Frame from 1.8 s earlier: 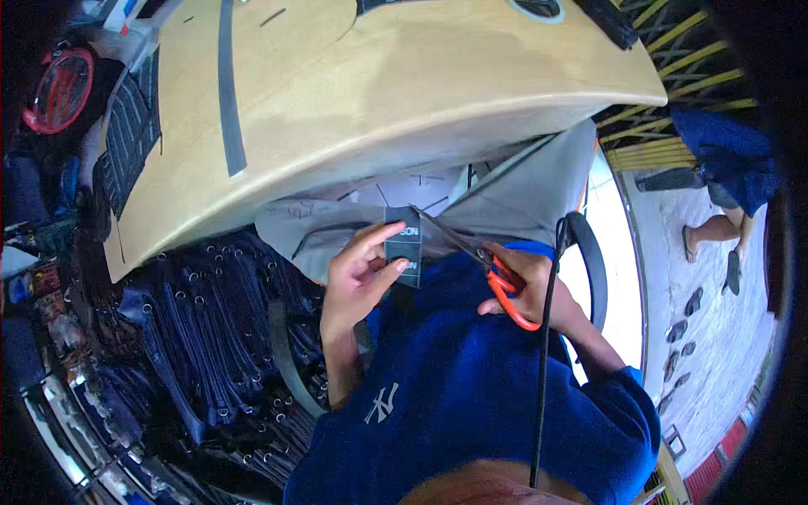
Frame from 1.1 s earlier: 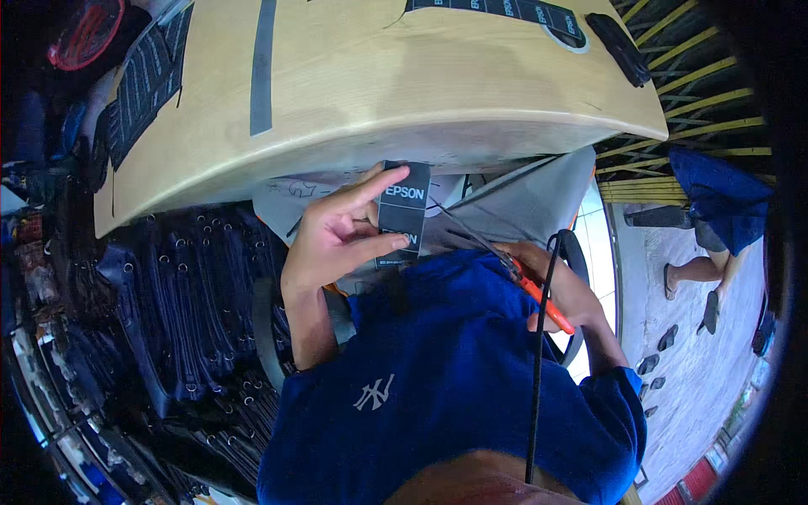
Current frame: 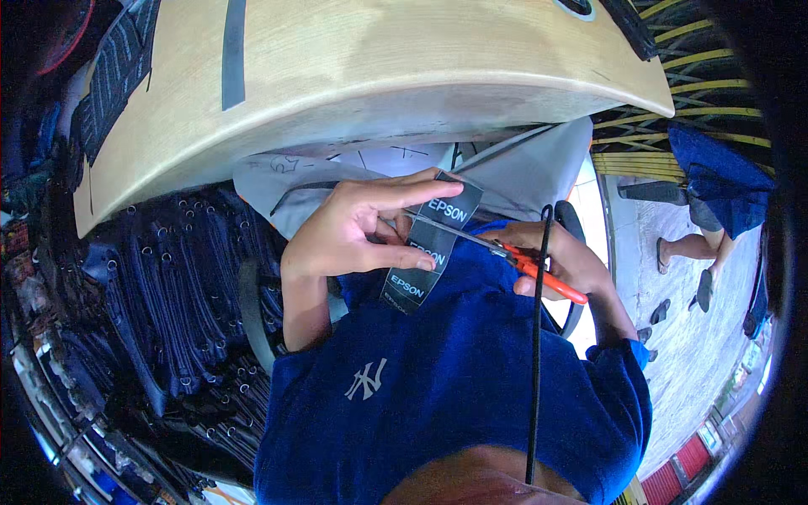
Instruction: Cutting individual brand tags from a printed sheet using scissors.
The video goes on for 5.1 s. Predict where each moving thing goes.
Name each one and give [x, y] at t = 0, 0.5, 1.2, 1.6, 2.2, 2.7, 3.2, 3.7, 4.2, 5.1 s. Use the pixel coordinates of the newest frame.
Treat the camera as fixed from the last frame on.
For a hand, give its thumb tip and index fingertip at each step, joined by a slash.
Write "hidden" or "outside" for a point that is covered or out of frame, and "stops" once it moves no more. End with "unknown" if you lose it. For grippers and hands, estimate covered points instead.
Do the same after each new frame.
orange-handled scissors: [505, 251] [505, 253] [504, 252] [503, 252] [497, 241] [495, 218] [479, 188] [476, 160] [491, 183] [495, 241]
black EPSON label strip: [429, 245] [428, 243] [424, 241] [423, 241] [355, 110] [317, 5] [402, 131] [433, 173] [404, 221] [401, 238]
small black EPSON tag: hidden hidden hidden hidden [373, 7] outside outside stops
left hand: [420, 262]/[447, 192] [419, 264]/[447, 188] [420, 259]/[447, 185] [420, 255]/[446, 182] [360, 74]/outside outside [399, 143]/[383, 109] [432, 203]/[436, 164] [409, 203]/[412, 140] [402, 235]/[425, 160]
right hand: [506, 301]/[486, 238] [502, 292]/[489, 240] [501, 289]/[493, 245] [499, 287]/[495, 248] [494, 272]/[493, 237] [480, 249]/[478, 209] [458, 252]/[473, 153] [438, 201]/[483, 124] [473, 246]/[498, 138] [509, 314]/[493, 209]

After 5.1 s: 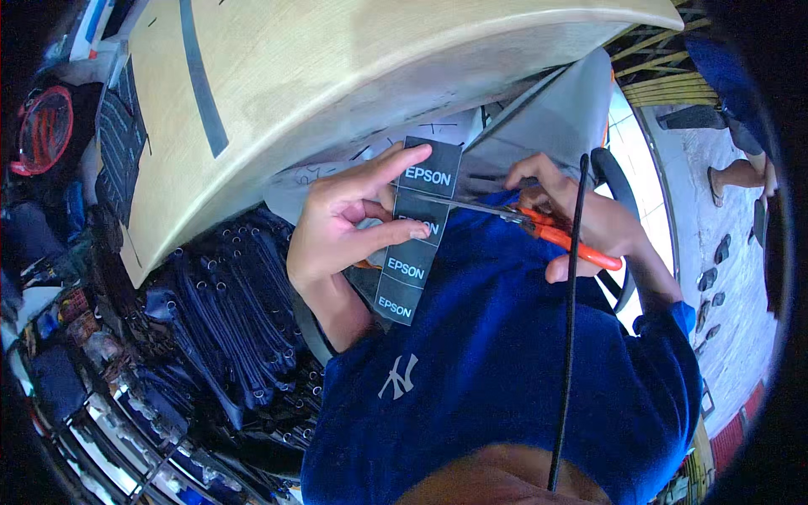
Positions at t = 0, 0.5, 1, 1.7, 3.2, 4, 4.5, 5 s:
orange-handled scissors: [520, 217] [520, 215] [520, 213] [523, 214] [519, 189] [503, 171] [530, 184] [541, 228]
black EPSON label strip: [415, 235] [424, 233] [421, 234] [415, 240] [271, 37] [371, 118] [405, 169] [435, 212]
small black EPSON tag: hidden hidden hidden [435, 164] outside stops
left hand: [419, 231]/[420, 148] [424, 233]/[432, 150] [425, 231]/[433, 149] [425, 231]/[431, 149] [259, 11]/outside [369, 137]/[345, 113] [412, 199]/[383, 123] [421, 245]/[434, 164]
right hand: [544, 299]/[515, 180] [534, 271]/[514, 182] [521, 255]/[518, 186] [520, 251]/[525, 193] [512, 222]/[529, 175] [492, 231]/[509, 152] [551, 255]/[531, 159] [560, 289]/[530, 209]

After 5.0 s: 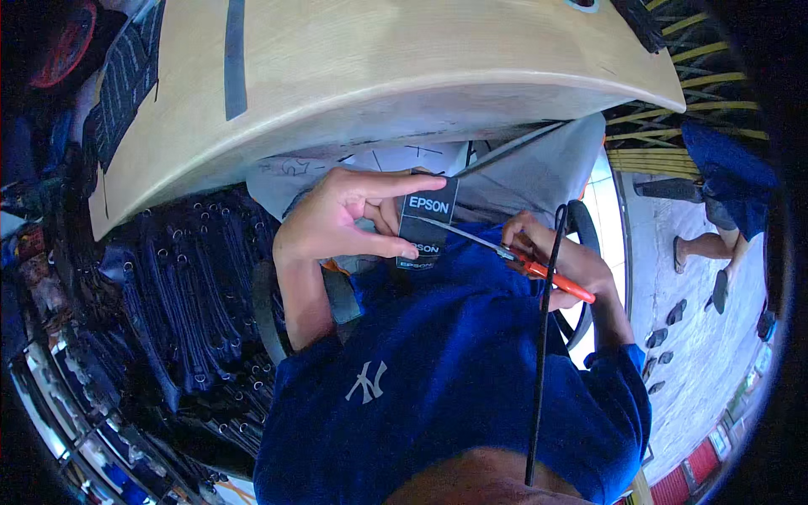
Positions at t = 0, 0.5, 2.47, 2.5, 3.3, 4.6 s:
orange-handled scissors: [515, 258] [512, 257] [512, 244] [512, 241] [508, 187] [510, 199]
black EPSON label strip: [425, 223] [437, 243] [356, 45] [344, 36] [335, 71] [391, 166]
left hand: [405, 252]/[435, 180] [418, 265]/[459, 204] [343, 47]/outside [336, 33]/outside [318, 80]/[277, 42] [386, 200]/[382, 131]
right hand: [525, 314]/[506, 240] [531, 313]/[504, 246] [506, 282]/[514, 240] [506, 280]/[513, 239] [496, 252]/[484, 168] [502, 260]/[505, 167]

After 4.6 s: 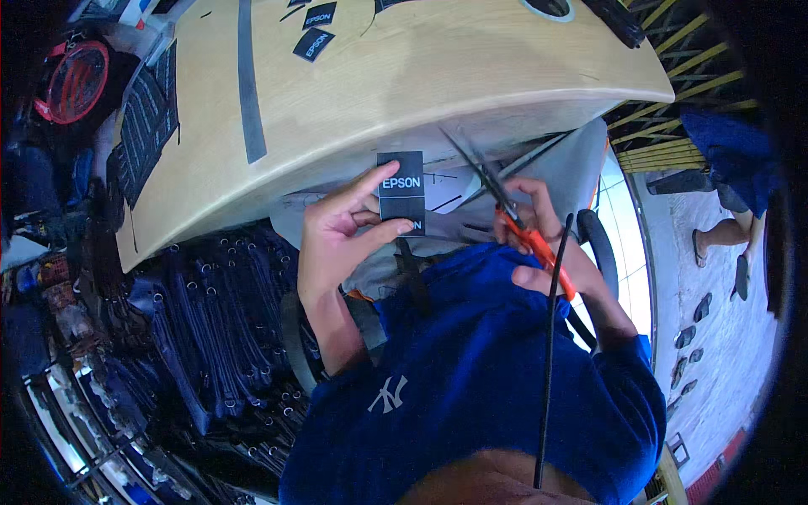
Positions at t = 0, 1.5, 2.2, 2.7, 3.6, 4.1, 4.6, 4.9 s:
orange-handled scissors: [514, 217] [508, 249] [509, 250] [516, 244] [529, 227] [549, 197] [551, 186] [520, 192]
black EPSON label strip: [401, 197] [445, 237] [438, 251] [385, 153] [294, 45] stops
black EPSON label strip with wide margin: hidden hidden hidden hidden outside [460, 69] [388, 96] [407, 105]
small black EPSON tag: hidden [452, 210] [449, 207] [384, 124] [305, 24] stops
left hand: [400, 229]/[390, 165] [437, 264]/[453, 199] [431, 266]/[447, 198] [390, 169]/[384, 109] [424, 11]/outside [369, 48]/[383, 47] [365, 171]/[350, 159] [399, 169]/[409, 169]
right hand: [510, 276]/[507, 187] [506, 281]/[499, 227] [503, 285]/[507, 235] [504, 277]/[512, 234] [515, 252]/[524, 214] [512, 213]/[542, 173] [513, 188]/[551, 149] [491, 219]/[518, 160]

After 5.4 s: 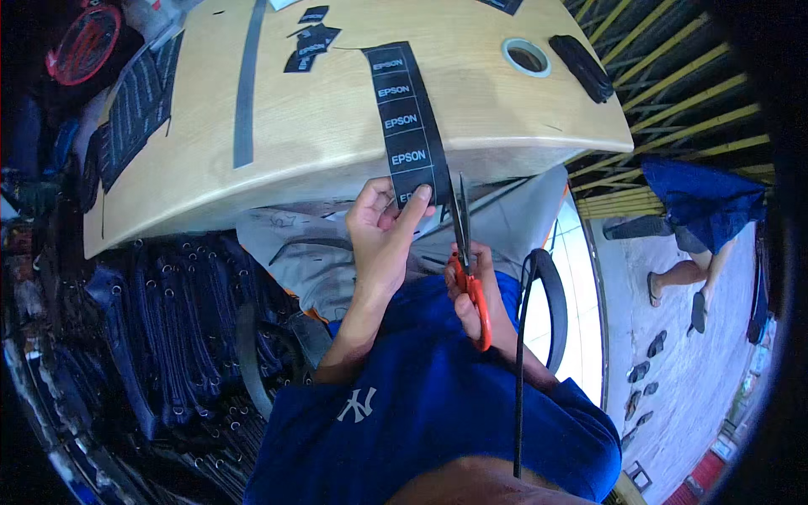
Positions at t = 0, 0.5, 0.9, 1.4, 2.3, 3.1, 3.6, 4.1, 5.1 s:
black EPSON label strip with wide margin: [407, 122] [422, 128] [427, 129] [428, 129] [418, 130] [437, 148] [434, 150] [434, 157] [435, 167]
left hand: [423, 190]/[415, 182] [442, 197]/[432, 196] [447, 204]/[434, 198] [450, 203]/[437, 201] [451, 194]/[441, 188] [445, 194]/[446, 203] [445, 197]/[446, 205] [447, 187]/[447, 189] [447, 170]/[446, 175]
right hand: [452, 303]/[459, 246] [451, 297]/[455, 252] [462, 281]/[454, 249] [468, 275]/[457, 251] [449, 273]/[463, 261] [477, 278]/[453, 255] [472, 272]/[456, 255] [474, 280]/[457, 259] [465, 275]/[459, 259]

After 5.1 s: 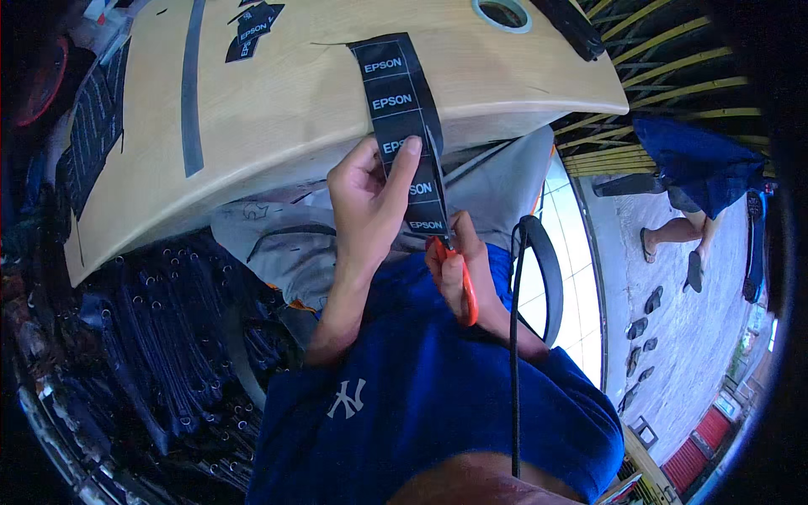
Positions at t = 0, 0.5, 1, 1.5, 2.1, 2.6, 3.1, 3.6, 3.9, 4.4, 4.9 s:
orange-handled scissors: [446, 240] [457, 244] [456, 241] [459, 243] [454, 240] [463, 246] [461, 238] [464, 238] stops
black EPSON label strip with wide margin: [403, 141] [420, 151] [419, 152] [426, 165] [421, 167] [433, 173] [432, 172] [438, 175] [438, 178] [440, 184] [442, 197]
left hand: [417, 144]/[417, 148] [431, 160]/[427, 174] [429, 149]/[427, 160] [431, 155]/[427, 167] [429, 141]/[427, 149] [439, 152]/[434, 167] [441, 142]/[439, 148] [443, 155]/[438, 162] [447, 151]/[442, 162] [448, 143]/[442, 155] [454, 153]/[445, 169]
right hand: [448, 259]/[441, 237] [469, 260]/[442, 221] [463, 258]/[442, 233] [474, 267]/[444, 219] [457, 253]/[445, 230] [469, 264]/[446, 218] [465, 257]/[449, 225] [472, 265]/[454, 213] [469, 254]/[455, 220] [475, 270]/[457, 212] [471, 255]/[457, 218]

